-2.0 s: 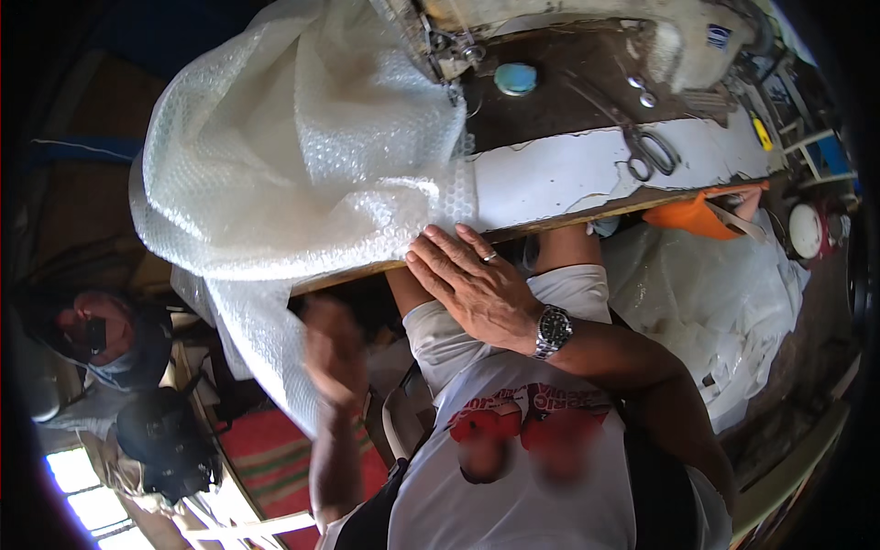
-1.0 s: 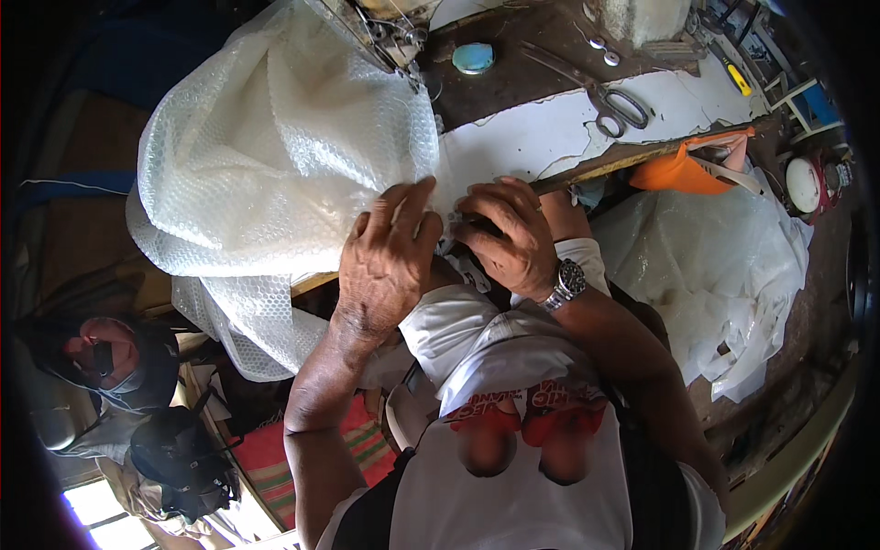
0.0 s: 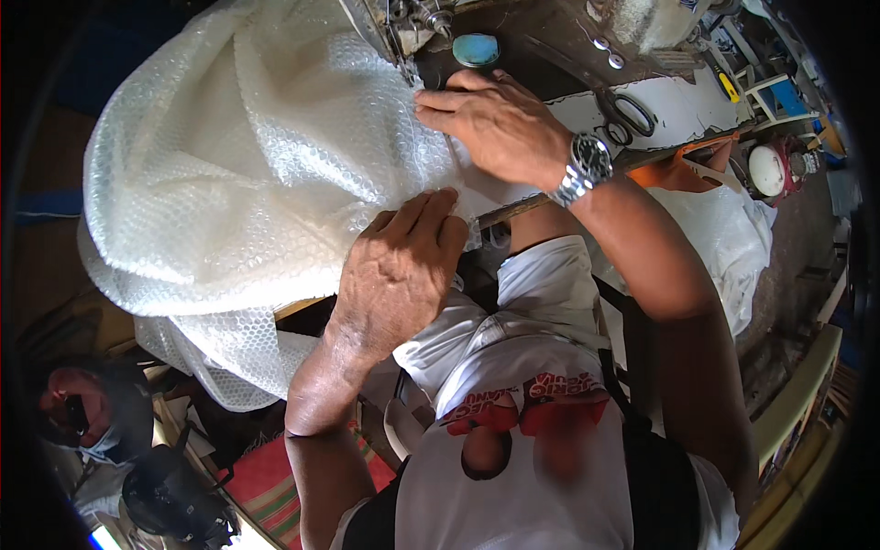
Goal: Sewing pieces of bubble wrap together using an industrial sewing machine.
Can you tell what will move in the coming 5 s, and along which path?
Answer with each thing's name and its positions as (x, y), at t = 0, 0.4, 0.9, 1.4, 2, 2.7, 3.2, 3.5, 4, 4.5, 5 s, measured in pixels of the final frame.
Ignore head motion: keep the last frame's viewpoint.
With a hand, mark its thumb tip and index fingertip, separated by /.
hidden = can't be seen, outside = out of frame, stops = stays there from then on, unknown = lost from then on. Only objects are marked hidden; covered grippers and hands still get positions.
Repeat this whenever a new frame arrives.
translucent bubble wrap sheets: (268, 172) (258, 177) (256, 173) (266, 157) (252, 184) (247, 157) (238, 143) (249, 128) (227, 121) (226, 150) (228, 146)
left hand: (438, 250)/(445, 222) (453, 245)/(450, 225) (455, 253)/(451, 224) (358, 26)/(353, 17) (359, 58)/(361, 41) (360, 41)/(353, 26) (358, 22)/outside (369, 229)/(357, 186) (343, 179)/(270, 114) (286, 203)/(285, 175) (468, 154)/(433, 90)
right hand: (469, 126)/(426, 115) (486, 152)/(437, 131) (493, 203)/(446, 173) (457, 239)/(441, 195) (474, 224)/(457, 196) (473, 182)/(454, 162) (465, 151)/(441, 138) (484, 160)/(480, 133) (449, 242)/(427, 219) (455, 194)/(434, 155) (445, 228)/(433, 184)

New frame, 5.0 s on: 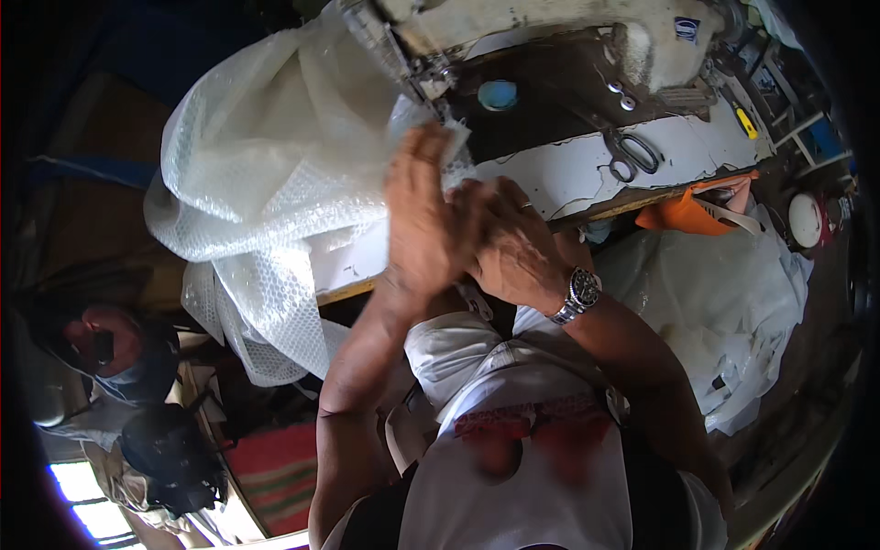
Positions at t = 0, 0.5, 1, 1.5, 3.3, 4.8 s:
translucent bubble wrap sheets: (289, 158) (296, 156) (311, 156) (312, 160) (301, 168) (312, 163)
left hand: (479, 186)/(448, 131) (399, 160)/(384, 137) (412, 202)/(408, 174) (436, 189)/(448, 170) (454, 223)/(455, 200) (439, 213)/(451, 182)
right hand: (460, 249)/(453, 210) (459, 250)/(452, 214) (476, 229)/(480, 198) (505, 179)/(503, 153) (499, 166)/(470, 167) (496, 206)/(473, 174)

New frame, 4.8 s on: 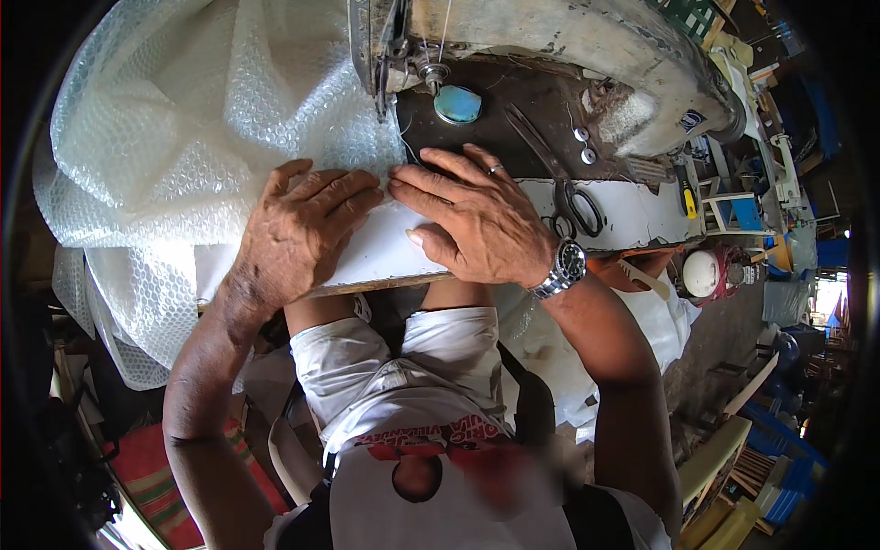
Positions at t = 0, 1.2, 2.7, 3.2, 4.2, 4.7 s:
translucent bubble wrap sheets: (213, 131) (191, 121) (195, 66) (191, 99) (191, 114) (170, 193)
left hand: (349, 224)/(374, 191) (336, 165)/(366, 138) (324, 124)/(346, 101) (172, 212)/(143, 190) (136, 168)/(127, 139) (156, 379)/(136, 376)
right hand: (420, 232)/(401, 186) (397, 177)/(400, 133) (702, 97)/(704, 96) (546, 324)/(532, 302) (208, 371)/(200, 350) (274, 371)/(294, 345)

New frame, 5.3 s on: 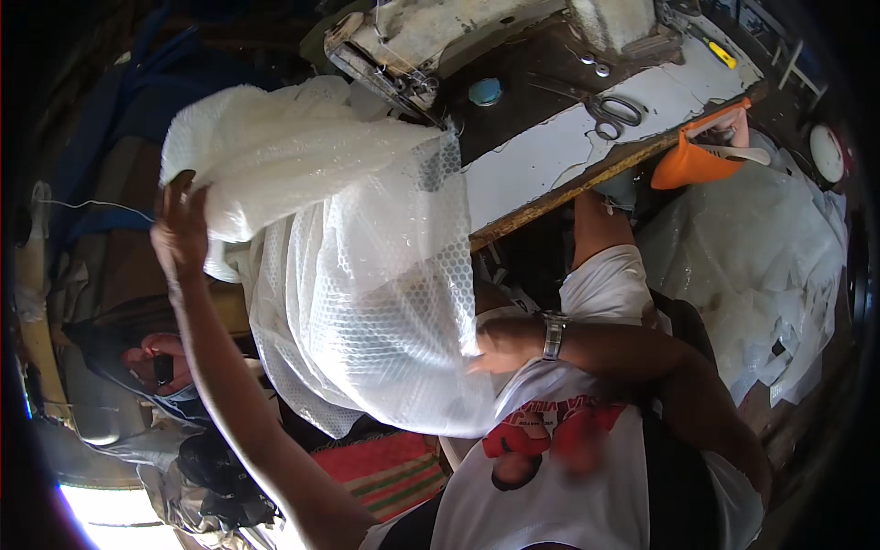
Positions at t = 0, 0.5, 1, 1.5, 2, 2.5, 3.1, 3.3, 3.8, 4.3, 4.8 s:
translucent bubble wrap sheets: (344, 247) (321, 240) (337, 236) (335, 221) (337, 217) (332, 228) (342, 233) (346, 224) (343, 228) (348, 221) (352, 216)
left hand: (201, 195)/(192, 174) (357, 382)/(349, 332) (351, 194)/(332, 166) (283, 124)/(282, 111) (300, 187)/(300, 163) (365, 261)/(361, 214) (335, 214)/(332, 184) (389, 227)/(376, 219) (399, 179)/(402, 192) (423, 221)/(398, 178) (445, 210)/(431, 194)
right hand: (473, 377)/(468, 363) (414, 277)/(394, 275) (452, 345)/(446, 326) (421, 336)/(419, 343) (427, 334)/(443, 334) (357, 346)/(346, 329) (451, 351)/(439, 327) (490, 340)/(497, 324) (443, 262)/(449, 290) (451, 304)/(445, 299) (469, 151)/(474, 154)

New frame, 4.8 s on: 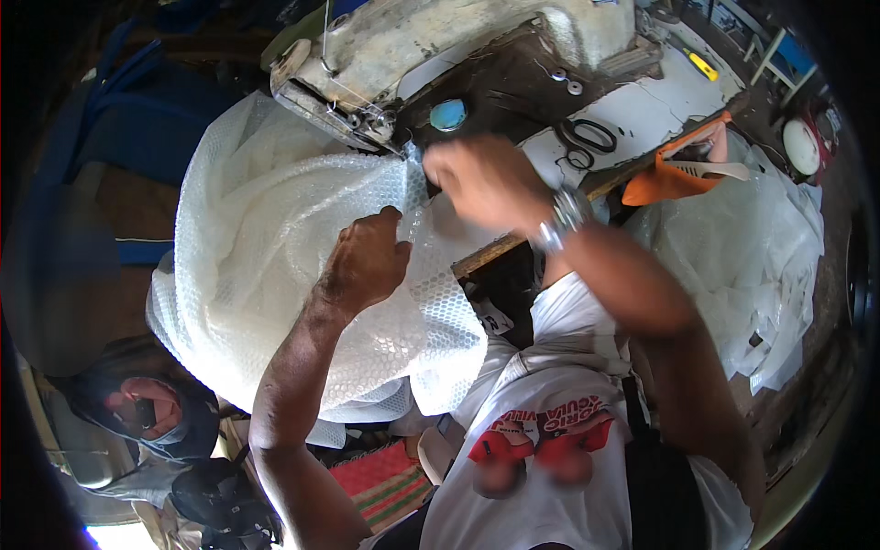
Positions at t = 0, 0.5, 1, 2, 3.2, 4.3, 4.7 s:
translucent bubble wrap sheets: (314, 258) (309, 259) (295, 273) (302, 250) (306, 257) (321, 263) (315, 271)
left hand: (408, 246)/(393, 228) (412, 229)/(413, 198) (441, 241)/(433, 221) (410, 200)/(402, 173) (399, 176)/(390, 151) (332, 290)/(308, 263) (363, 306)/(326, 283)
right hand: (432, 183)/(437, 185) (420, 145)/(422, 140) (449, 165)/(416, 168) (448, 196)/(439, 184) (438, 179)/(434, 163) (475, 378)/(466, 380) (480, 366)/(490, 362)

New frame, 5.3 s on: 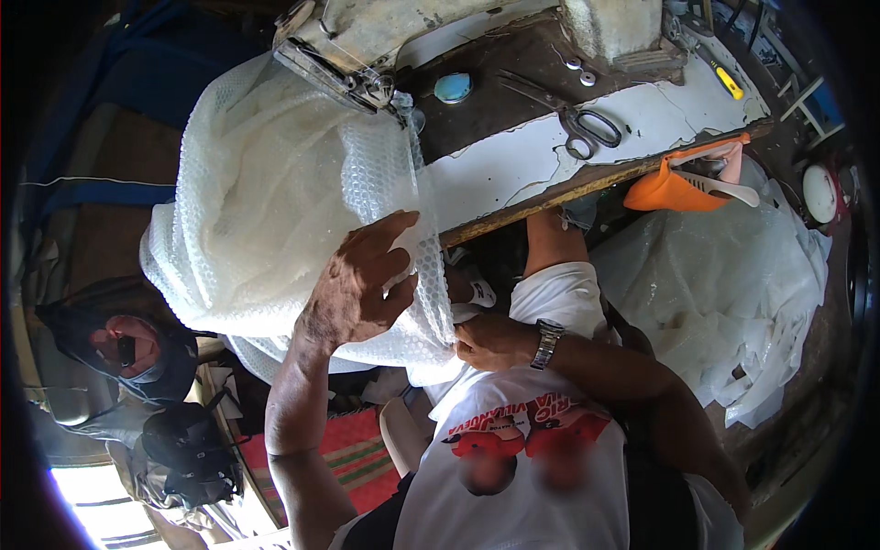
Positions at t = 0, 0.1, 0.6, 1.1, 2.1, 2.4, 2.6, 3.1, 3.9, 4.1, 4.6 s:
translucent bubble wrap sheets: (300, 213) (298, 212) (293, 219) (297, 215) (305, 227) (315, 207) (316, 211) (319, 204) (300, 233) (301, 233) (301, 211)
left hand: (406, 281)/(394, 274) (410, 283)/(404, 272) (444, 286)/(434, 277) (441, 287)/(431, 280) (350, 133)/(350, 134) (376, 121)/(373, 87) (373, 122)/(374, 94) (384, 109)/(388, 89) (403, 105)/(397, 96) (398, 102)/(389, 95) (371, 80)/(368, 77)
right hand: (457, 353)/(467, 346) (462, 350)/(472, 347) (448, 149)/(416, 144) (450, 172)/(424, 164) (448, 233)/(431, 210) (443, 236)/(427, 211) (439, 242)/(427, 214) (441, 245)/(427, 215) (475, 226)/(439, 206) (473, 218)/(438, 196) (451, 186)/(428, 169)

